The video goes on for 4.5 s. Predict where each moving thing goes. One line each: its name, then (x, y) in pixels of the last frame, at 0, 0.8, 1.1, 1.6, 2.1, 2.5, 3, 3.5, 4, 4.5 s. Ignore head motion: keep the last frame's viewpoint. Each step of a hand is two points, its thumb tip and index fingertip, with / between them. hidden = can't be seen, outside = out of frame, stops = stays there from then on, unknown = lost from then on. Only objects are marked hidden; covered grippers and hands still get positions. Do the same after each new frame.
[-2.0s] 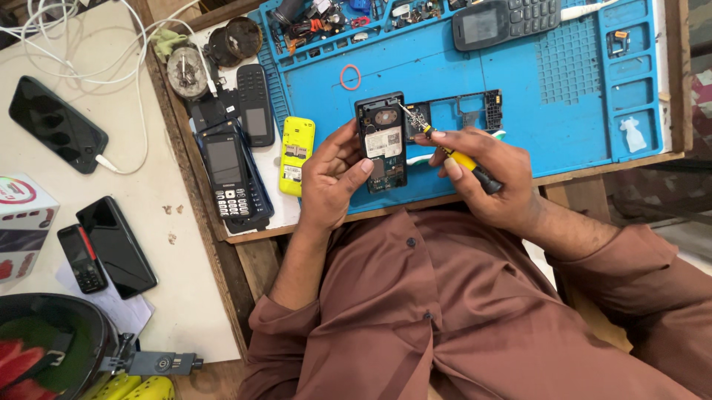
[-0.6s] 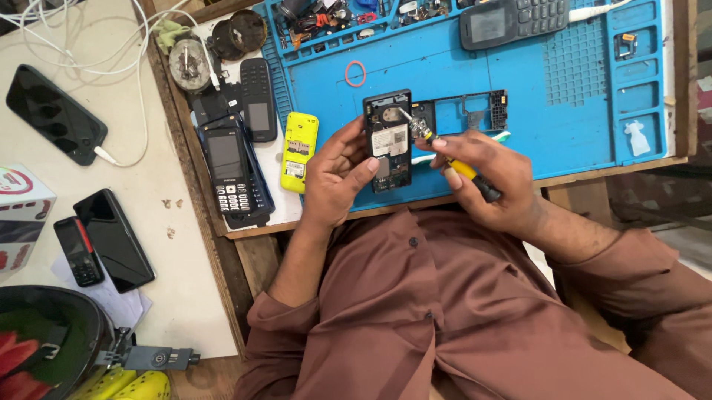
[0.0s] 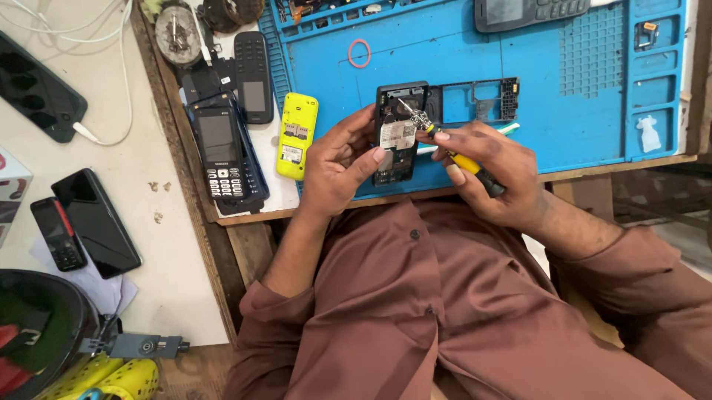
opened black phone with exposed circuit board: (397, 133) (400, 136) (401, 137) (399, 131) (399, 132) (398, 132) (384, 121) (387, 127) (404, 145) (412, 125)
yellow and black screwdriver: (453, 152) (450, 152) (447, 154) (446, 160) (443, 159) (444, 161) (467, 136) (454, 141) (448, 140) (454, 128)
left hand: (381, 153)/(375, 105) (384, 152)/(379, 107) (385, 152)/(380, 108) (382, 144)/(378, 101) (381, 146)/(377, 101) (382, 146)/(378, 101) (373, 143)/(361, 100) (383, 155)/(353, 101) (393, 169)/(355, 151) (373, 125)/(360, 125)
right hand: (450, 164)/(441, 136) (446, 168)/(436, 137) (444, 168)/(432, 138) (444, 172)/(431, 145) (443, 170)/(430, 145) (444, 170)/(429, 145) (460, 158)/(452, 128) (418, 200)/(421, 145) (415, 217)/(416, 155) (420, 192)/(424, 155)

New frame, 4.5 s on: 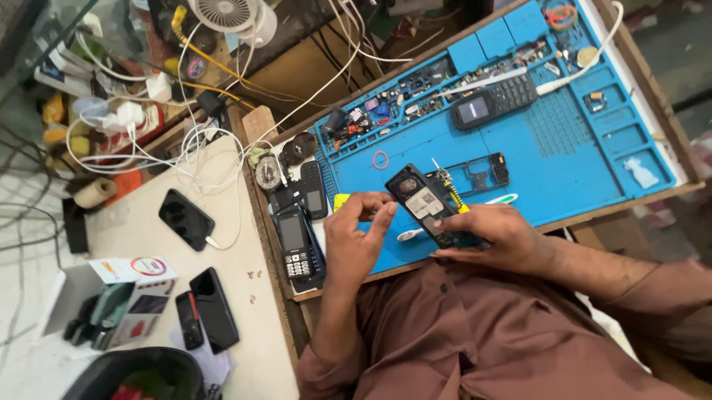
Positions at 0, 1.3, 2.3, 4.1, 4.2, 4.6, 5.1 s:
opened black phone with exposed circuit board: (426, 206) (441, 170) (427, 178) stops
yellow and black screwdriver: (459, 203) (474, 169) (458, 176) (458, 185) (457, 184) stops
left hand: (391, 207)/(383, 209) outside outside outside outside outside (474, 399)/outside
right hand: (444, 258)/(439, 226) (448, 224)/(454, 191) (437, 232)/(440, 197) (442, 236)/(443, 203) (441, 236)/(443, 204) (438, 234)/(442, 203) (434, 235)/(439, 199)

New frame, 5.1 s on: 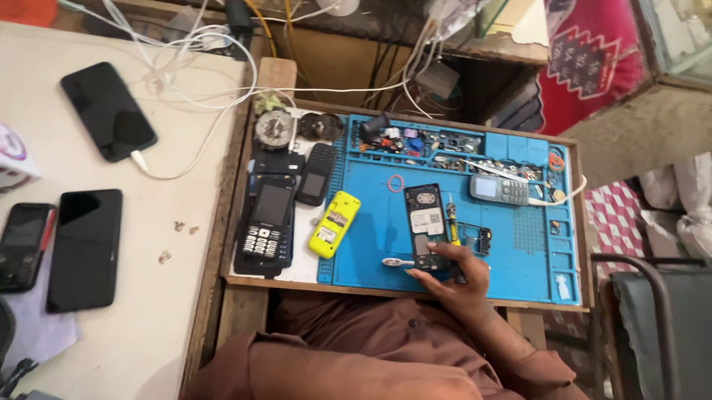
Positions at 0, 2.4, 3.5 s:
opened black phone with exposed circuit board: (427, 226) (413, 221) (410, 221)
yellow and black screwdriver: (455, 236) (441, 231) (435, 232)
left hand: outside (486, 389)/(465, 391) (494, 377)/(470, 383)
right hand: (412, 272)/(435, 245) (403, 270)/(422, 243) (400, 270)/(417, 242)

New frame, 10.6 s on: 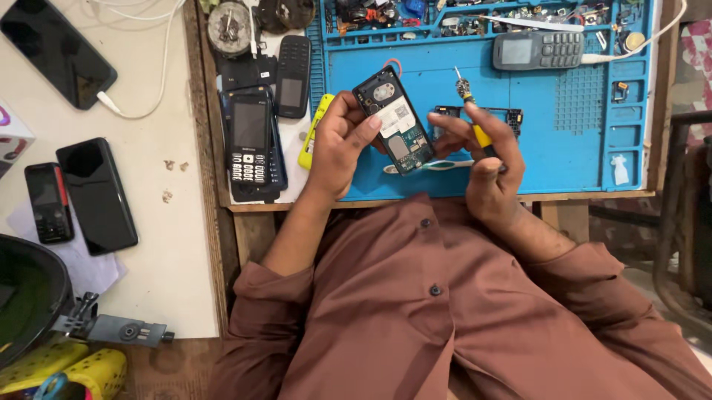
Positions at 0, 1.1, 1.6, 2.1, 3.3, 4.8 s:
yellow and black screwdriver: (479, 128) (448, 155) (454, 145) (452, 146) (448, 137) (454, 141)
left hand: (377, 116)/(374, 106) (376, 110)/(374, 95) (382, 107)/(378, 85) (380, 109)/(378, 87) (376, 105)/(376, 83) (382, 116)/(387, 86)
right hand: (486, 166)/(470, 106) (440, 163)/(449, 143) (443, 153)/(448, 135) (442, 156)/(445, 136) (447, 145)/(437, 131) (452, 148)/(450, 124)

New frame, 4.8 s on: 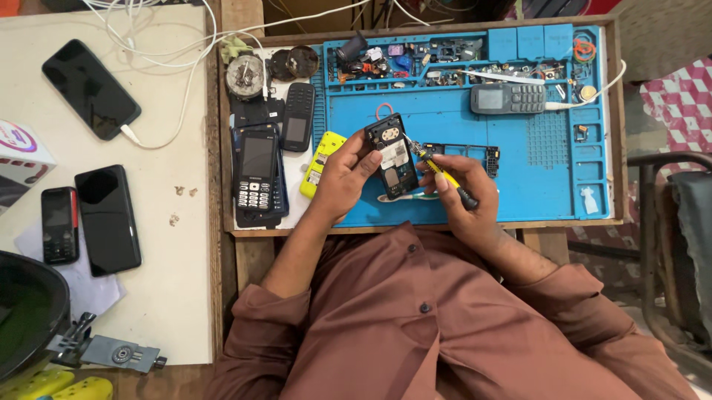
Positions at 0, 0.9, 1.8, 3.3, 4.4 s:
yellow and black screwdriver: (441, 173) (451, 194) (459, 183) (437, 200) (417, 203)
right hand: (439, 179)/(437, 159) (441, 195)/(447, 185) (449, 178)/(451, 171) (428, 196)/(426, 190) (406, 213)/(404, 200)

